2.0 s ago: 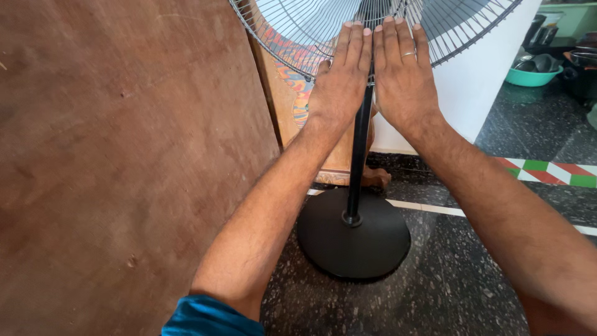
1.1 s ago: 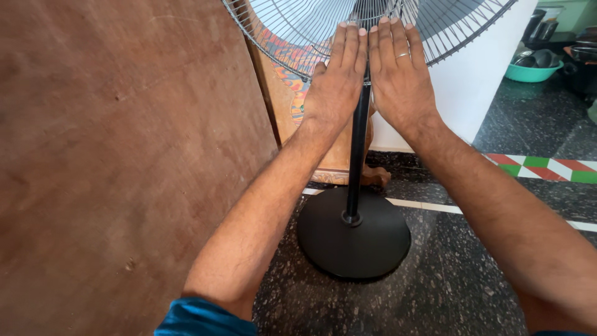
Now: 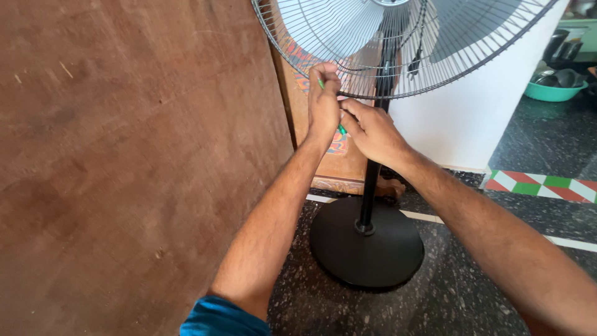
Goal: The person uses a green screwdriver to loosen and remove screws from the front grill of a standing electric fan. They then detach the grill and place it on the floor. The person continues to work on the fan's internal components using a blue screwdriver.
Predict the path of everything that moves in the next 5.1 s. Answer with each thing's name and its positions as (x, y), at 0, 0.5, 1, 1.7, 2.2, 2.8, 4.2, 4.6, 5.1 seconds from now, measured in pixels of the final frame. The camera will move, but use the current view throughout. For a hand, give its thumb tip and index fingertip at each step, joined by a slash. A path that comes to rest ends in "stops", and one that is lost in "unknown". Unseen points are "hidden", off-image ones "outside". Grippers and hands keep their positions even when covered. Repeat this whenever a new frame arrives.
green screwdriver: (336, 116) (347, 106) (351, 112) (350, 106) (352, 102) (357, 103) stops
left hand: (333, 80)/(334, 66) (304, 92)/(324, 99) (322, 100)/(329, 93) (323, 94)/(334, 93) (323, 94)/(334, 95) (340, 102)/(337, 95) (345, 100)/(345, 97) stops
right hand: (343, 118)/(341, 110) (355, 118)/(351, 112) (360, 116)/(359, 111) (359, 112)/(355, 111) (367, 112)/(358, 100) (358, 108)/(357, 103) (370, 101)/(368, 102) (373, 105)/(376, 104) (375, 106)/(378, 105)

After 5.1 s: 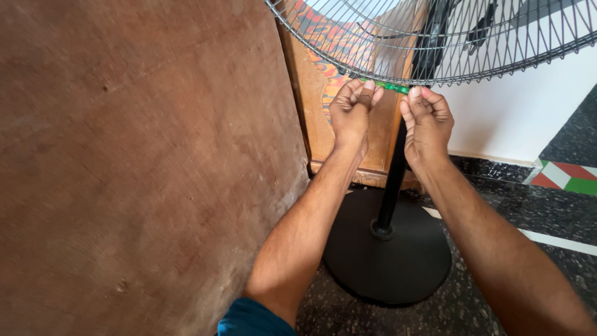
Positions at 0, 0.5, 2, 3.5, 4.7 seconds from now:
left hand: (370, 84)/(370, 80) (382, 86)/(378, 83) (380, 86)/(381, 83) (392, 89)/(387, 89) (390, 86)/(387, 88)

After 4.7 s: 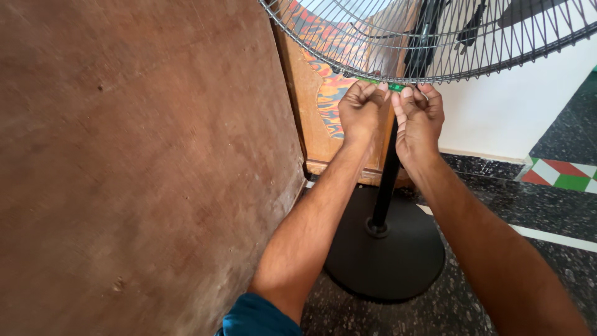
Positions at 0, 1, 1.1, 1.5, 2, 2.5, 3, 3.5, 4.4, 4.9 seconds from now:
right hand: (408, 95)/(419, 86) (414, 90)/(417, 90) (414, 91)/(418, 90) (414, 91)/(426, 86) (406, 101)/(411, 91) (406, 101)/(410, 92) (405, 103)/(408, 94) (406, 97)/(407, 91) (410, 95)/(412, 95) (410, 96)/(414, 93)

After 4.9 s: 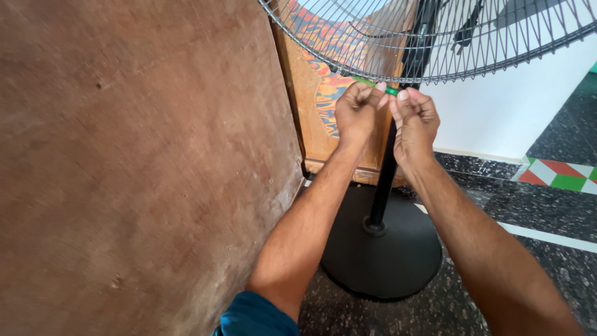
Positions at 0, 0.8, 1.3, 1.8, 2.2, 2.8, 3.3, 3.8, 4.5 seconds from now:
right hand: (404, 95)/(408, 93) (405, 92)/(411, 88) (407, 90)/(403, 96) (405, 93)/(401, 90) (404, 94)/(402, 88) (404, 89)/(402, 88) (411, 91)/(407, 91) (399, 93)/(394, 94) (404, 88)/(402, 87)

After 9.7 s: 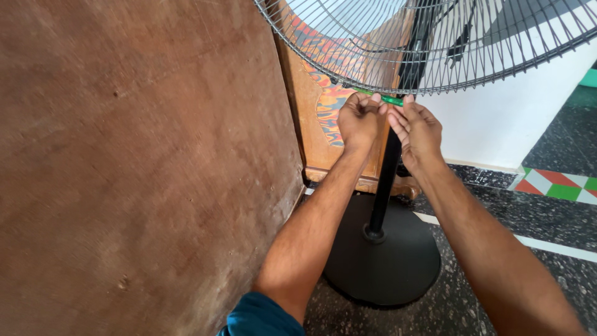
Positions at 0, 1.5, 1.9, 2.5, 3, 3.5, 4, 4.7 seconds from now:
left hand: (378, 97)/(376, 96) (367, 96)/(364, 90) (366, 95)/(366, 92) (331, 91)/(313, 68) (335, 58)/(320, 53) (335, 57)/(322, 54) (338, 56)/(317, 52) (335, 60)/(319, 52)
right hand: (408, 100)/(402, 105) (396, 110)/(400, 102) (403, 102)/(400, 107) (402, 109)/(403, 105) (401, 106)/(406, 101) (400, 108)/(404, 102) (402, 103)/(400, 98) (398, 100)/(406, 91)

